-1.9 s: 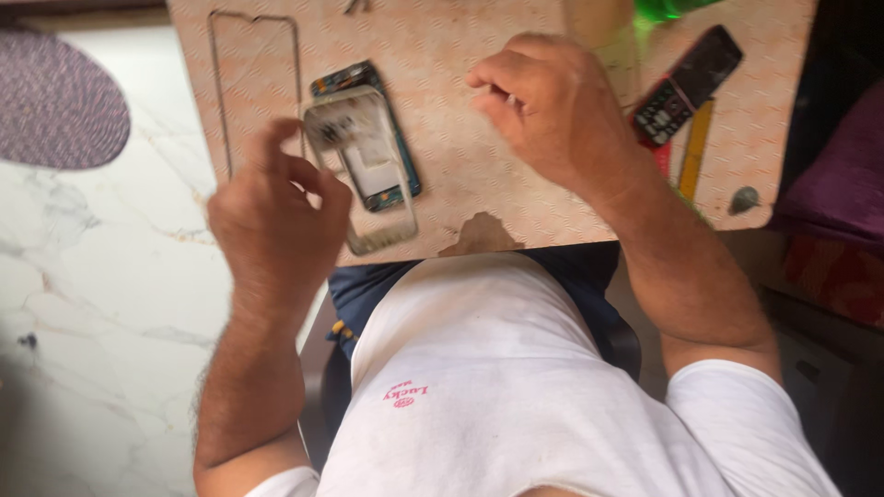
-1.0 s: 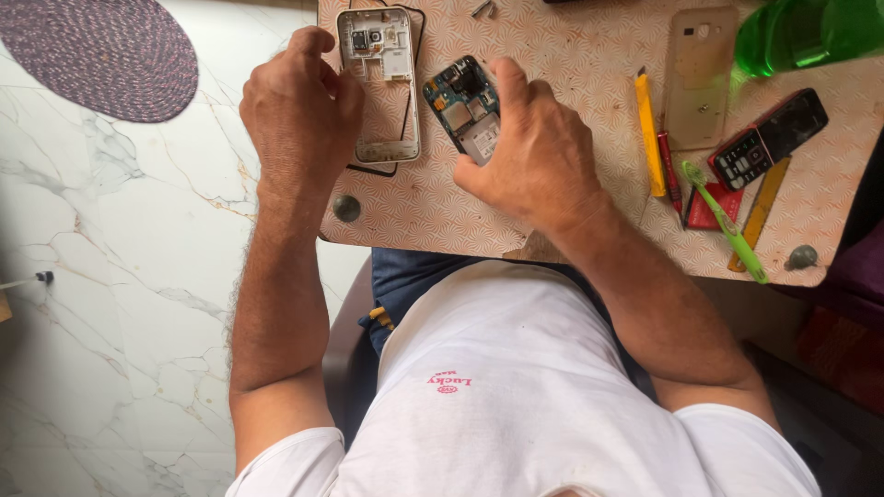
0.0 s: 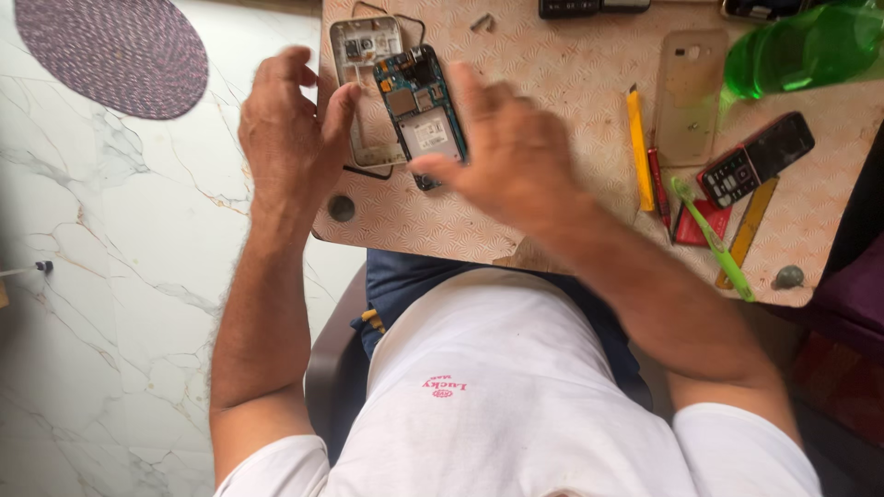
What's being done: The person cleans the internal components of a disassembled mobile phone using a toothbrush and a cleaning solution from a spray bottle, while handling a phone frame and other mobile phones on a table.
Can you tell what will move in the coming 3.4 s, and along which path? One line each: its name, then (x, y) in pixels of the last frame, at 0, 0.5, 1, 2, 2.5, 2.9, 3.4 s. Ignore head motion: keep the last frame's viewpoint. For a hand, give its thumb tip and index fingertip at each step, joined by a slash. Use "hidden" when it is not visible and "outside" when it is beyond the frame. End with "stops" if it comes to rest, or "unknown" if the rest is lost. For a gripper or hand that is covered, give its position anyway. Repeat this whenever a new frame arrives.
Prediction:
silver phone housing frame: (373, 92) (345, 101) (125, 106) (400, 80) stops
opened phone with exposed circuit board: (421, 117) (484, 125) (502, 125) (474, 101) (466, 122) stops
black-edged glass screen protector: (381, 91) (381, 91) (351, 68) (384, 40) stops
left hand: (354, 94)/(309, 60) (302, 84)/(302, 64) (82, 111)/(54, 82) (354, 61)/(343, 31) (468, 203)/(465, 117) (451, 213)/(479, 80) (442, 203)/(489, 72)
right hand: (420, 164)/(466, 53) (465, 162)/(504, 77) (378, 204)/(366, 116) (458, 130)/(506, 45) (631, 83)/(624, 73) (553, 115)/(555, 74) (535, 151)/(564, 59)

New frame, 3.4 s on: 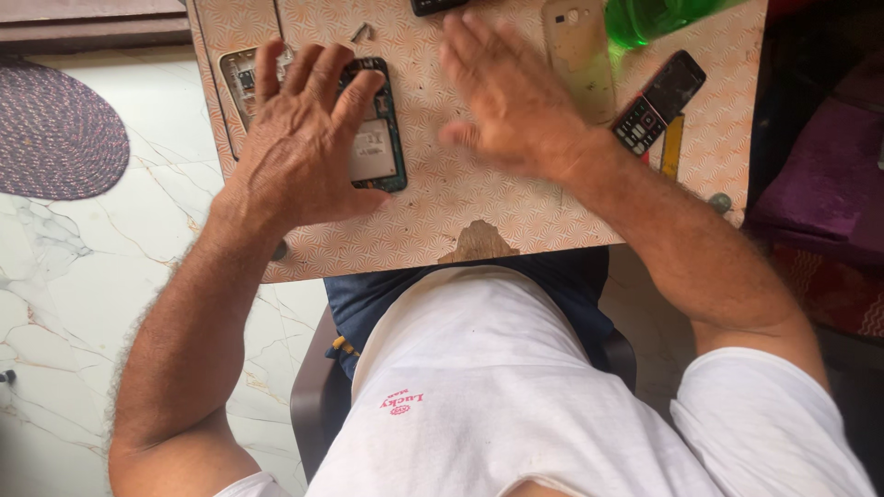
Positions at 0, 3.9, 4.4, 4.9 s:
opened phone with exposed circuit board: (367, 127) (343, 108) (439, 115) (448, 124)
left hand: (370, 212)/(374, 78) (343, 175)/(330, 48) (458, 194)/(385, 68) (231, 113)/(196, 94)
right hand: (446, 141)/(448, 49) (417, 360)/(421, 339) (457, 147)/(449, 152) (467, 149)/(483, 111)

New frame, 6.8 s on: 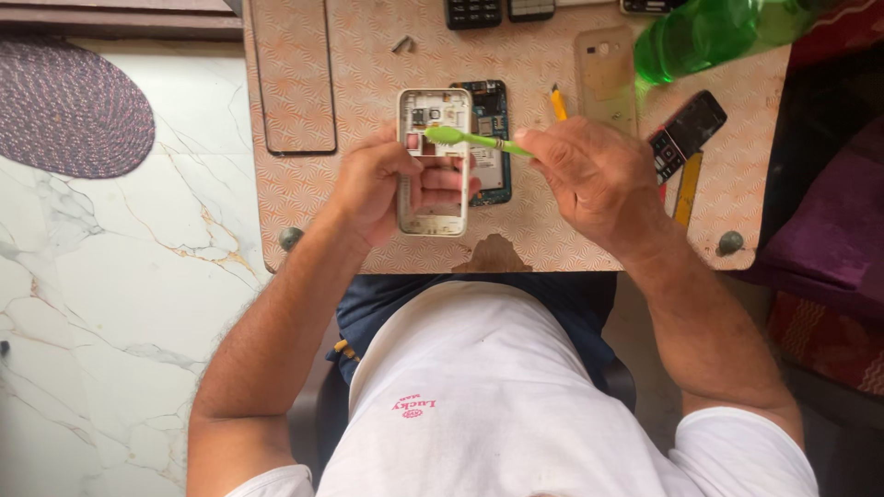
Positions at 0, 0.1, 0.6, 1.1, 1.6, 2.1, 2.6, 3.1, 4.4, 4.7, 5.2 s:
silver phone housing frame: (434, 162) (435, 163) (428, 168) (421, 176) (415, 159) (415, 155) (420, 150) (413, 146) (418, 164) (419, 162) (411, 179)
green toothbrush: (503, 145) (494, 125) (482, 123) (481, 125) (443, 172) (430, 214) (438, 208) (454, 216) (548, 139) (530, 155) (616, 122)
left hand: (414, 166)/(445, 136) (417, 168)/(449, 136) (425, 163)/(460, 82) (375, 80)/(477, 114) (387, 99)/(458, 123) (382, 106)/(449, 117) (379, 99)/(452, 107) (376, 100)/(445, 105) (392, 103)/(458, 95) (387, 101)/(459, 92) (327, 79)/(463, 110)
right hand: (524, 159)/(516, 134) (521, 140)/(509, 116) (524, 128)/(498, 114) (530, 131)/(507, 119) (503, 180)/(468, 173) (490, 219)/(459, 214) (496, 216)/(462, 206) (501, 219)/(472, 208) (579, 147)/(568, 132) (549, 161)/(538, 156) (631, 162)/(621, 135)

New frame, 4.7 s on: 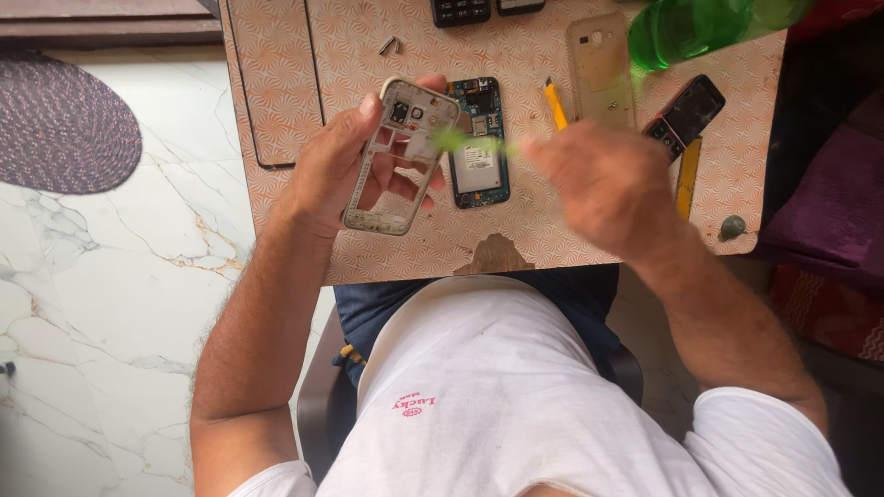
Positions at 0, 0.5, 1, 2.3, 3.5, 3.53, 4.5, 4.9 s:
silver phone housing frame: (402, 157) (394, 176) (450, 152) (435, 147) (388, 154) (357, 150) (404, 152) (404, 152)
green toothbrush: (511, 146) (582, 113) (477, 118) (521, 110) (605, 142) (632, 100) (557, 152) (598, 156)
left hand: (366, 97)/(441, 85) (304, 78)/(445, 103) (383, 140)/(407, 52) (414, 137)/(414, 86) (364, 142)/(362, 98) (338, 135)/(339, 90) (374, 127)/(352, 91) (372, 32)/(378, 24)
right hand: (533, 151)/(521, 147) (613, 149)/(603, 121) (460, 178)/(461, 158) (486, 168)/(496, 149) (534, 190)/(526, 161) (555, 178)/(541, 161) (517, 190)/(520, 169) (528, 181)/(535, 156)

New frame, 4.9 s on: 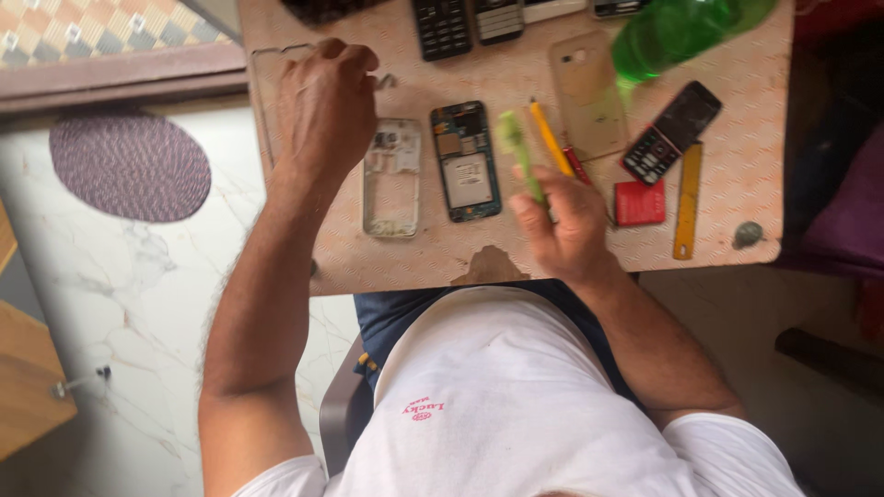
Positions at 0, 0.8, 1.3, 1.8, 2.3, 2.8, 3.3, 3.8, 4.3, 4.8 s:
silver phone housing frame: (392, 178) (392, 178) (392, 178) (392, 178) (392, 178) (396, 162) (393, 178) (368, 156) (394, 149) (384, 160)
green toothbrush: (528, 171) (500, 148) stops
green spray bottle: (687, 28) (687, 28) (680, 5) (531, 149) (519, 201) (561, 192) (507, 204) (472, 215) (483, 178) (509, 188)
left hand: (367, 73)/(373, 65) (391, 141)/(359, 94) (467, 173)/(445, 117) (520, 239)/(511, 151) (445, 243)/(537, 249) (387, 158)/(345, 118) (369, 156)/(391, 153) (345, 179)/(393, 119) (371, 166)/(394, 120) (352, 123)/(404, 144)
right hand: (511, 195)/(516, 171) (687, 66)/(850, 18) outside (536, 196)/(606, 19) (565, 219)/(571, 41) (547, 220)/(606, 41) (471, 233)/(460, 115) (440, 243)/(404, 137) (453, 204)/(413, 110) (473, 200)/(450, 108)

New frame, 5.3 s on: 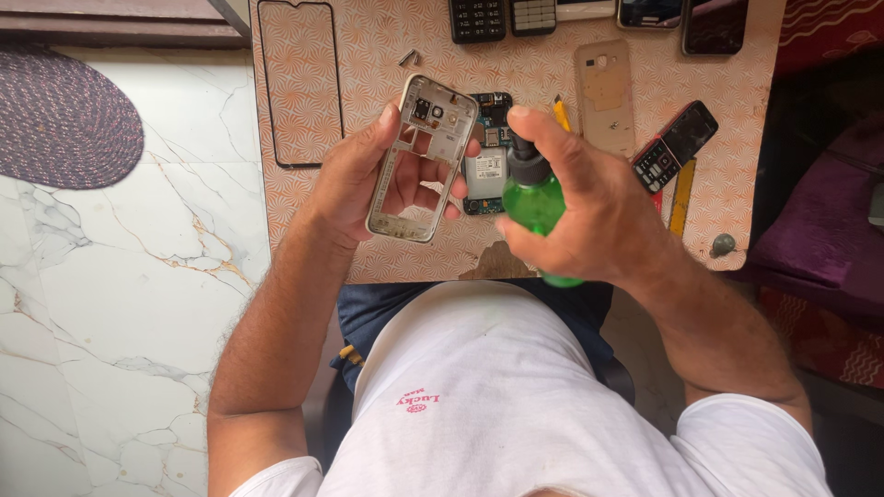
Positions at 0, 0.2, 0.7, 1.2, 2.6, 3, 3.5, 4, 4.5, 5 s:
silver phone housing frame: (423, 159) (422, 157) (418, 156) (416, 158) (408, 144) (403, 141) (405, 140) (403, 141) (399, 131) (404, 129)
green spray bottle: (539, 207) (554, 219) (552, 218) (532, 208) (473, 256) (482, 270) (481, 265) (496, 265) (755, 49) (709, 76)
left hand: (387, 108)/(457, 113) (385, 108)/(457, 114) (379, 106)/(448, 100) (374, 107)/(445, 82) (361, 98)/(445, 99) (350, 103)/(437, 92) (349, 105)/(433, 95) (348, 105)/(431, 96) (358, 95)/(427, 90) (366, 95)/(433, 94)
right hand: (505, 220)/(523, 121) (535, 237)/(553, 89) (516, 232)/(542, 101) (499, 220)/(510, 128) (446, 272)/(430, 191) (458, 285)/(442, 209) (462, 280)/(450, 209) (472, 281)/(469, 207) (742, 30)/outside (745, 75)/(836, 75)

